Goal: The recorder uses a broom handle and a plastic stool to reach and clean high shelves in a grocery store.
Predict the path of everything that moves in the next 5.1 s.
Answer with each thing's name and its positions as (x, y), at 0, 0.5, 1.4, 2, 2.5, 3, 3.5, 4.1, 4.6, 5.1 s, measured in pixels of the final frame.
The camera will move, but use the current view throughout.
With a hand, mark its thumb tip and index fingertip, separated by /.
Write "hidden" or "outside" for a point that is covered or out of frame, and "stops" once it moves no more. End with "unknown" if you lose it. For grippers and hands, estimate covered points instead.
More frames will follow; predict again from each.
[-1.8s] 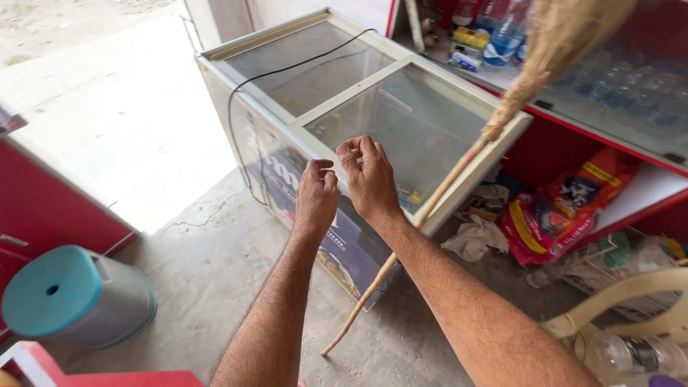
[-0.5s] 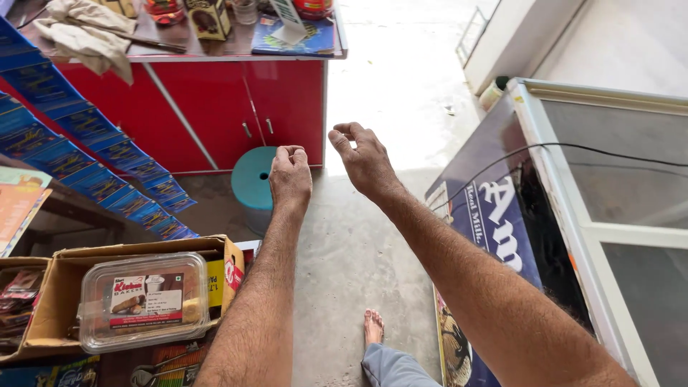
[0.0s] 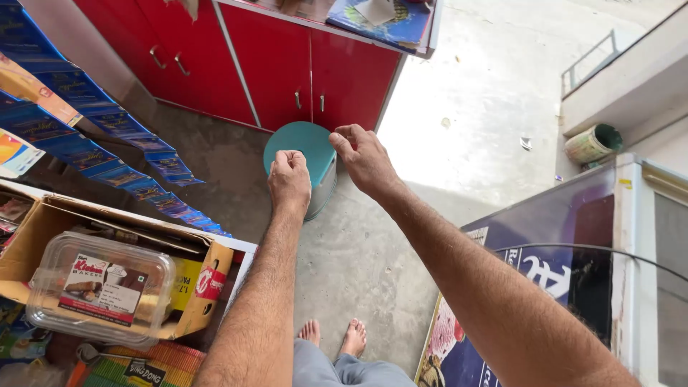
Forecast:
teal-topped plastic stool: (312, 159) (312, 159) (312, 159) (201, 186) (206, 193) (202, 171) (185, 185) (198, 205) (171, 255) (153, 294)
left hand: (296, 152)/(299, 158) (257, 179)/(258, 185) (155, 163)/(149, 169) (146, 179)/(126, 188) (138, 192)/(136, 217) (114, 181)/(111, 209) (63, 206)/(87, 243) (97, 232)/(123, 267) (67, 297)/(95, 332) (66, 336)/outside
right hand: (338, 135)/(340, 135) (296, 159)/(302, 157) (195, 157)/(215, 150) (200, 172)/(218, 157) (210, 171)/(222, 156) (190, 138)/(206, 118) (168, 133)/(187, 106) (164, 165)/(187, 129) (109, 214)/(146, 172) (74, 276)/(113, 214)

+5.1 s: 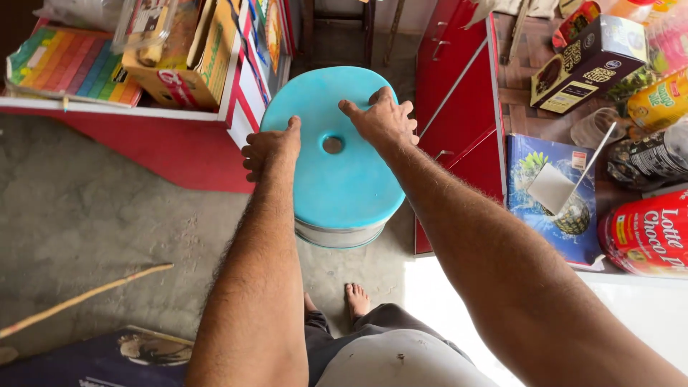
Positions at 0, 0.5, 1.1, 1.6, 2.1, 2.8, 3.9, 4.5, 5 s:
teal-topped plastic stool: (333, 151) (293, 151) (233, 246) (171, 325) outside outside outside outside outside
left hand: (296, 121)/(259, 146) (249, 124)/(207, 159) (173, 253)/(156, 311) (102, 347)/outside outside outside outside outside outside
right hand: (340, 107)/(376, 101) (286, 112)/(325, 84) (208, 232)/(202, 163) (138, 315)/(107, 247) (43, 380)/(4, 317) outside outside outside outside

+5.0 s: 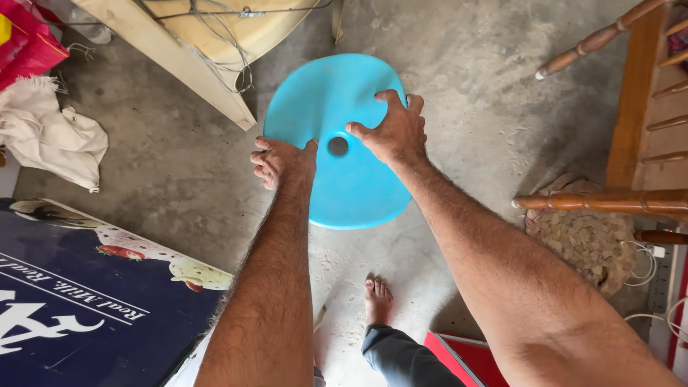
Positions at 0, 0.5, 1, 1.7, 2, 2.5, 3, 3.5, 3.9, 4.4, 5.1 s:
left hand: (314, 145)/(259, 145) (313, 147)/(254, 136) (316, 168)/(286, 124) (299, 149)/(258, 123) (271, 128)/(229, 98) (70, 74)/outside unknown
right hand: (349, 133)/(382, 97) (337, 133)/(367, 98) (336, 153)/(352, 109) (309, 155)/(312, 94) (283, 133)/(277, 53) (81, 72)/outside unknown

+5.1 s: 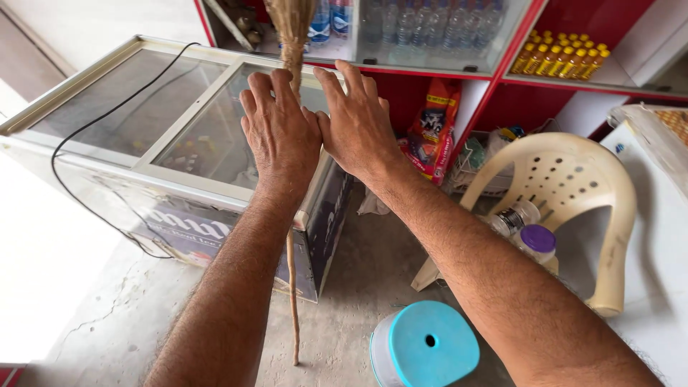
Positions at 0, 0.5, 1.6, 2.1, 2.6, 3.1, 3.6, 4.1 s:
long-handled straw broom: (289, 231) (289, 231) (343, 169) (526, 129) (687, 146) outside outside outside
left hand: (305, 117)/(287, 78) (266, 135)/(229, 98) (352, 116)/(351, 110) (530, 118)/(521, 103) outside outside outside outside
right hand: (317, 118)/(321, 70) (275, 135)/(267, 93) (346, 107)/(360, 73) (526, 71)/(603, 7) outside outside outside outside

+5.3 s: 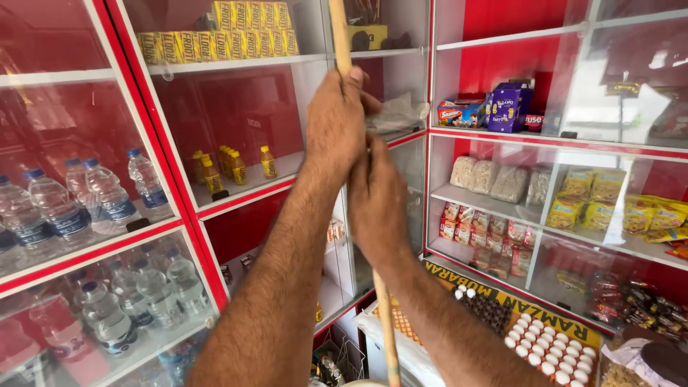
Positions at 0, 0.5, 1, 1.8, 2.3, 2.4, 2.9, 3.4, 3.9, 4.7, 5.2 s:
long-handled straw broom: (355, 124) (352, 97) (330, 71) (307, 67) (282, 78) (284, 73) (270, 85) (228, 95) (232, 72) (234, 43) (182, 8)
left hand: (356, 67)/(360, 89) (354, 36)/(364, 62) (327, 8)/(333, 35) outside outside outside outside outside outside outside outside
right hand: (360, 146)/(357, 140) (353, 131)/(348, 127) (334, 109)/(333, 107) (297, 119)/(314, 123) (269, 115)/(279, 108) (275, 104)/(284, 104) (253, 128)/(273, 108) (217, 172)/(249, 119) (213, 99)/(230, 54) (207, 68)/(232, 38) (183, 64)/(205, 26)

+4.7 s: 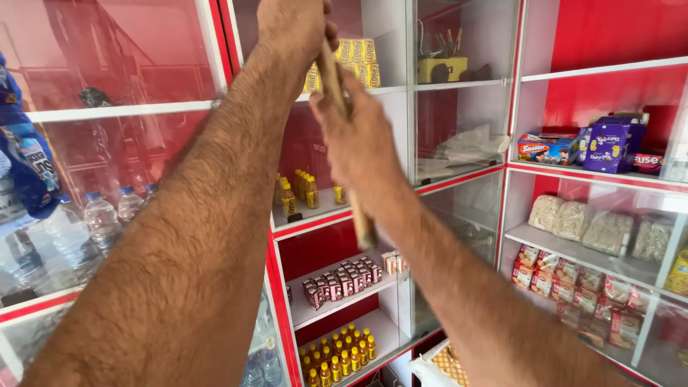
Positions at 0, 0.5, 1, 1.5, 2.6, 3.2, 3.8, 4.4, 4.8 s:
long-handled straw broom: (330, 75) (290, 46) (293, 2) outside (366, 4) (390, 6) (394, 11) (231, 2) (352, 24)
left hand: outside/(322, 5) outside (309, 23)/(297, 12) outside (366, 39)/(345, 16) (401, 55)/(383, 24) (395, 63)/(378, 32) (296, 40)/(238, 24) (367, 93)/(338, 55)
right hand: (312, 97)/(332, 70) (292, 94)/(310, 61) (296, 60)/(309, 43) (314, 38)/(305, 19) (379, 67)/(361, 61) (401, 65)/(387, 74) (394, 76)/(376, 84) (332, 94)/(328, 87) (353, 142)/(358, 142)

